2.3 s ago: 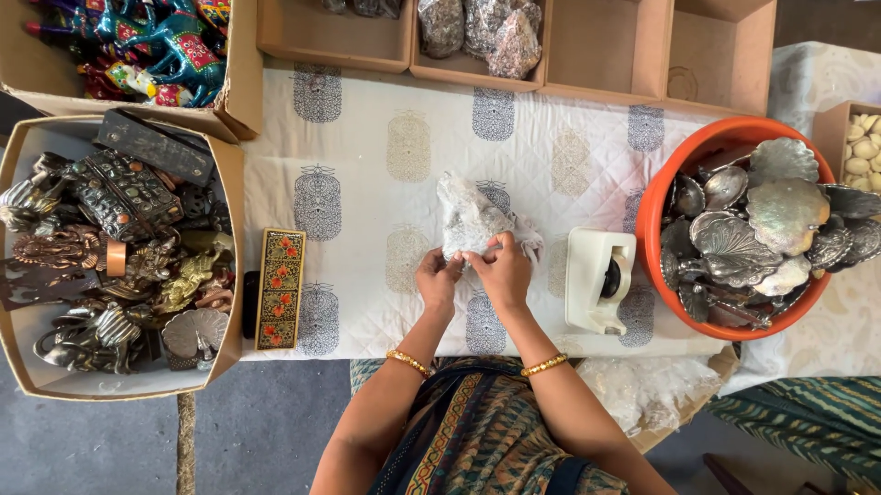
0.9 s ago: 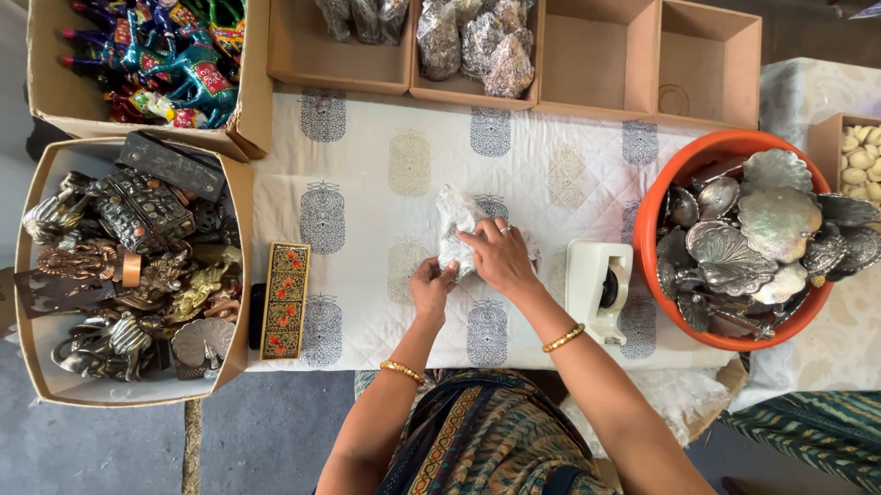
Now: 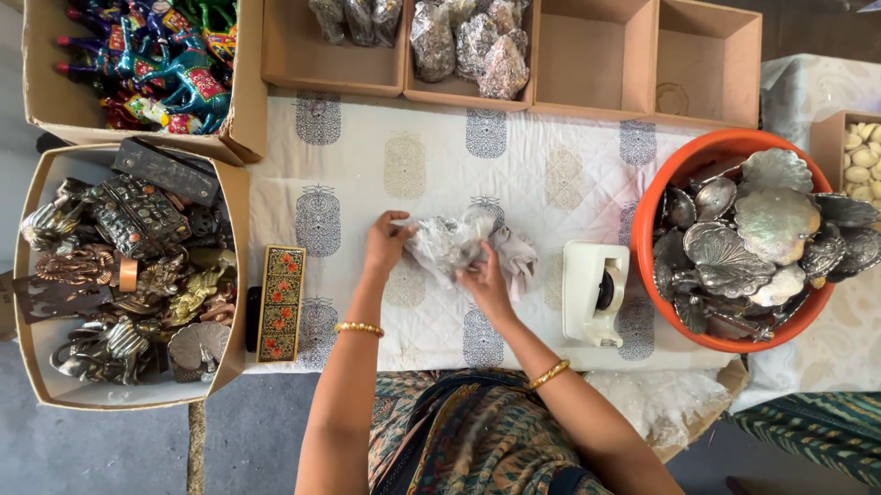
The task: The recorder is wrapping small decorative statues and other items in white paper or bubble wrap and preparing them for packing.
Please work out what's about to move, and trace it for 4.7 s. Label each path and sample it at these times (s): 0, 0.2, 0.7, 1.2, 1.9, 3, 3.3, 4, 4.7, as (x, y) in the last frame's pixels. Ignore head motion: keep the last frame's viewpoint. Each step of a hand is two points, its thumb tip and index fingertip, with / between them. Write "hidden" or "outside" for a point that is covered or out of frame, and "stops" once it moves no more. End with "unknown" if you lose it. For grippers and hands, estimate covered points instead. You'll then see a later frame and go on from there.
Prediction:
small figurine in clear plastic wrap: (447, 246) (449, 246) (462, 244) (431, 247) (428, 251) stops
left hand: (415, 228)/(408, 217) (410, 229)/(408, 212) (452, 249)/(452, 226) (404, 246)/(401, 230) (407, 241)/(408, 227) (415, 243)/(411, 234) (424, 244)/(423, 233) (417, 242)/(417, 228) (414, 251)/(415, 239)
right hand: (458, 272)/(481, 241) (472, 268)/(488, 241) (491, 230)/(492, 216) (439, 242)/(435, 231) (429, 239)/(434, 236) (436, 236)/(437, 235) (435, 234)/(438, 231) (436, 238)/(435, 224) (437, 236)/(428, 230)

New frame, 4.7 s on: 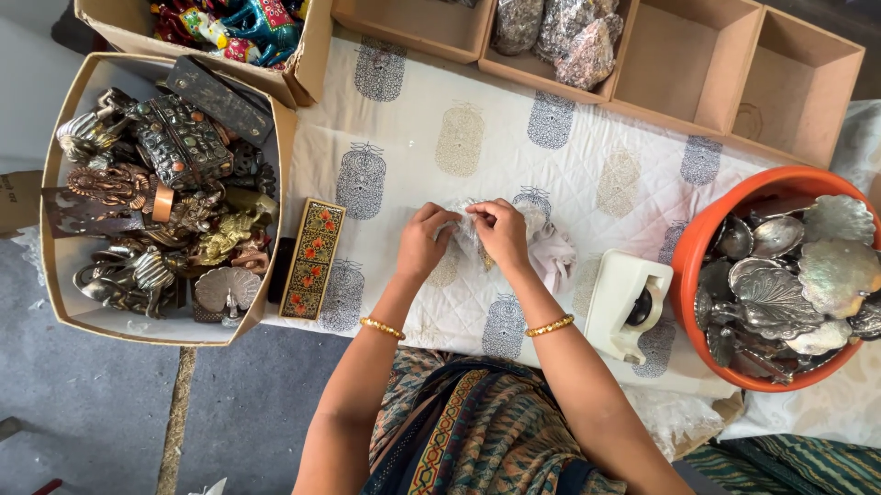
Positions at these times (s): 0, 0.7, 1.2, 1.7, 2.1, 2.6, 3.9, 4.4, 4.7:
left hand: (451, 229)/(456, 216) (454, 221)/(457, 218) (454, 228)/(452, 216) (449, 223)/(454, 212) (449, 224)/(451, 217) (451, 216)/(450, 212) (462, 198)/(463, 206) (464, 202)/(464, 208) (452, 195)/(455, 185)
right hand: (477, 217)/(468, 209) (476, 219)/(470, 209) (475, 219)/(471, 210) (474, 218)/(472, 208) (473, 216)/(474, 207) (474, 214)/(479, 205) (478, 213)/(476, 206) (473, 203)/(470, 203) (484, 200)/(480, 205)

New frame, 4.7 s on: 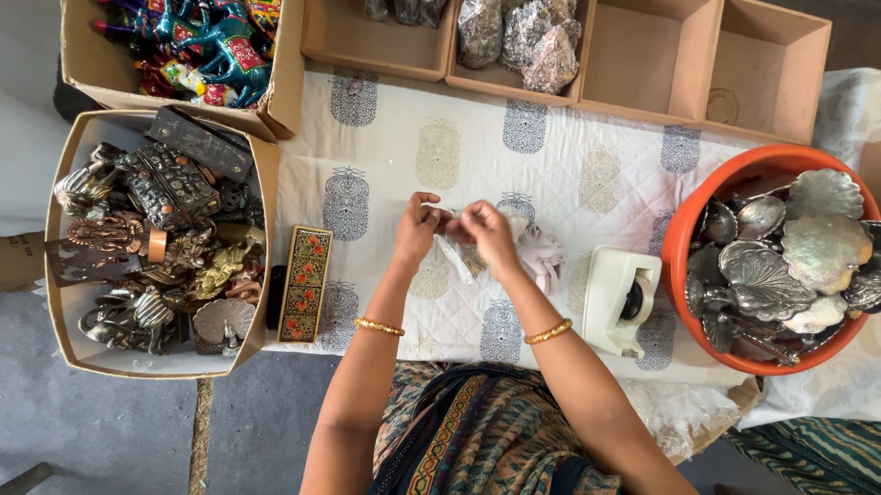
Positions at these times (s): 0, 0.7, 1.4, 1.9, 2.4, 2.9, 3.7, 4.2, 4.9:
small figurine in clear plastic wrap: (463, 249) (462, 250) (464, 248) (465, 247) (465, 246) (466, 247) (462, 247) (466, 244) (480, 246)
left hand: (436, 211)/(439, 202) (448, 231)/(438, 228) (448, 226)/(435, 219) (444, 221)/(437, 220) (440, 219)/(438, 218) (440, 219)/(435, 220) (437, 221)/(435, 220) (436, 222)/(434, 223) (487, 248)/(494, 239)
right hand: (466, 213)/(463, 219) (476, 230)/(473, 233) (464, 212)/(463, 219) (444, 216)/(452, 222) (443, 218)/(454, 220) (447, 217)/(453, 213) (439, 226)/(458, 216) (502, 231)/(501, 223) (506, 232)/(516, 219)

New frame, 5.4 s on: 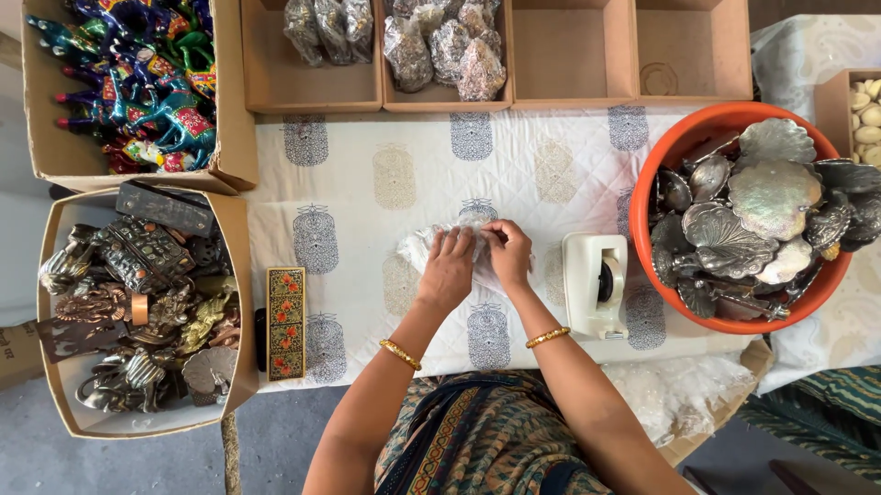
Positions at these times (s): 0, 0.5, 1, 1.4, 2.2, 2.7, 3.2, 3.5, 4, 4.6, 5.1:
left hand: (466, 263)/(471, 236) (471, 268)/(473, 234) (470, 270)/(473, 233) (451, 271)/(470, 246) (460, 250)/(466, 237) (461, 243)/(462, 241) (455, 230)/(456, 231) (454, 237)/(458, 235) (462, 244)/(459, 241) stops
right hand: (486, 231)/(485, 229) (487, 228)/(483, 218) (488, 226)/(489, 222) (488, 244)/(483, 240) (476, 246)/(474, 243) (475, 246)/(475, 243) (474, 245)/(474, 243) (478, 245)/(475, 240) (481, 247)/(483, 235) (472, 240)/(471, 238) (474, 236)/(473, 237)

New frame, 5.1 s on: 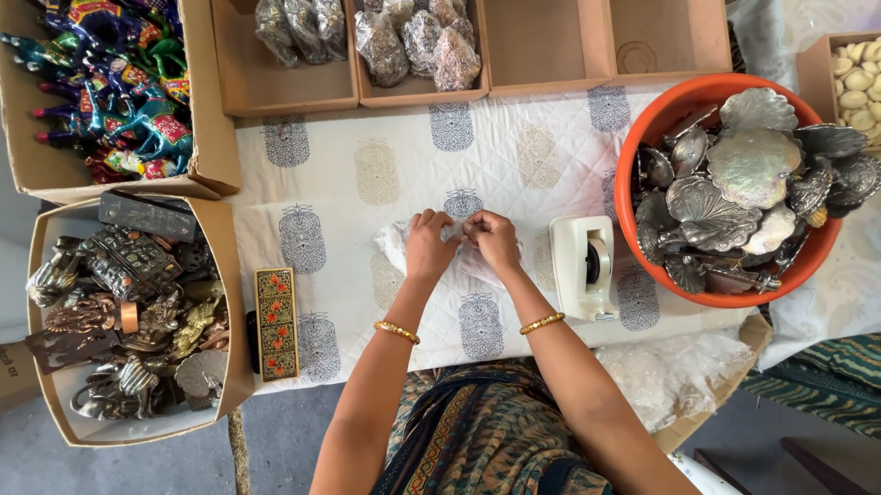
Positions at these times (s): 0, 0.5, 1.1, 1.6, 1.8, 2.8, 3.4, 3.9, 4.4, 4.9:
left hand: (457, 240)/(450, 225) (445, 236)/(448, 231) (447, 234)/(446, 234) (447, 233)/(445, 233) (448, 233)/(445, 233) (443, 239)/(444, 221) (447, 240)/(446, 232) (445, 240)/(443, 227) (443, 251)/(449, 238) (433, 238)/(445, 225)
right hand: (466, 226)/(464, 227) (468, 221)/(466, 224) (491, 254)/(490, 244) (499, 328)/(474, 313) (492, 316)/(487, 313) (457, 231)/(454, 226) (456, 229)/(458, 228) (451, 229)/(454, 221) (461, 223)/(451, 214) (458, 232)/(455, 228)

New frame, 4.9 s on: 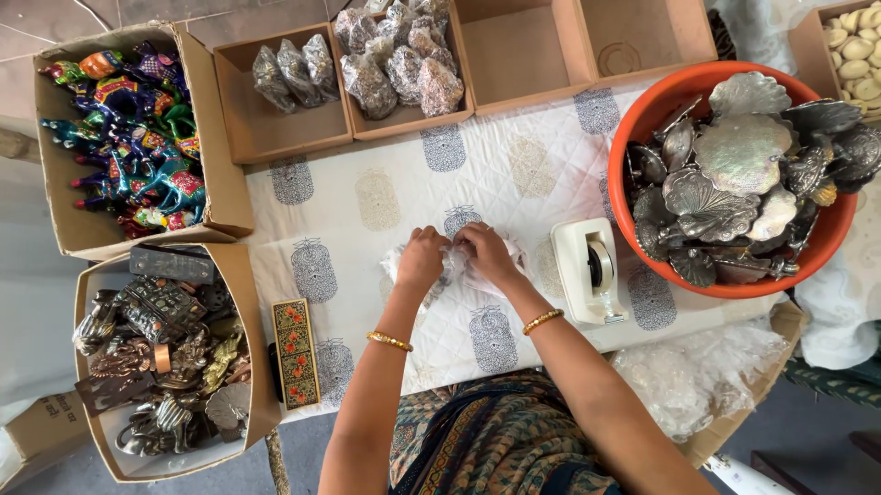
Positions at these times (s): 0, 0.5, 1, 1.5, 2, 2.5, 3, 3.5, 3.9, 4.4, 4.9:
left hand: (439, 255)/(449, 242) (441, 252)/(444, 249) (446, 255)/(449, 253) (442, 254)/(439, 239) (454, 251)/(446, 247) (446, 252)/(446, 247) (444, 266)/(450, 257) (442, 292)/(454, 261) stops
right hand: (461, 247)/(457, 243) (459, 246)/(457, 243) (461, 247)/(456, 242) (468, 248)/(458, 234) (468, 246)/(457, 242) (456, 245)/(454, 243) (452, 247)/(450, 239) (460, 257)/(457, 250) (458, 259)/(457, 253) (576, 310)/(570, 305) (615, 304)/(613, 303)

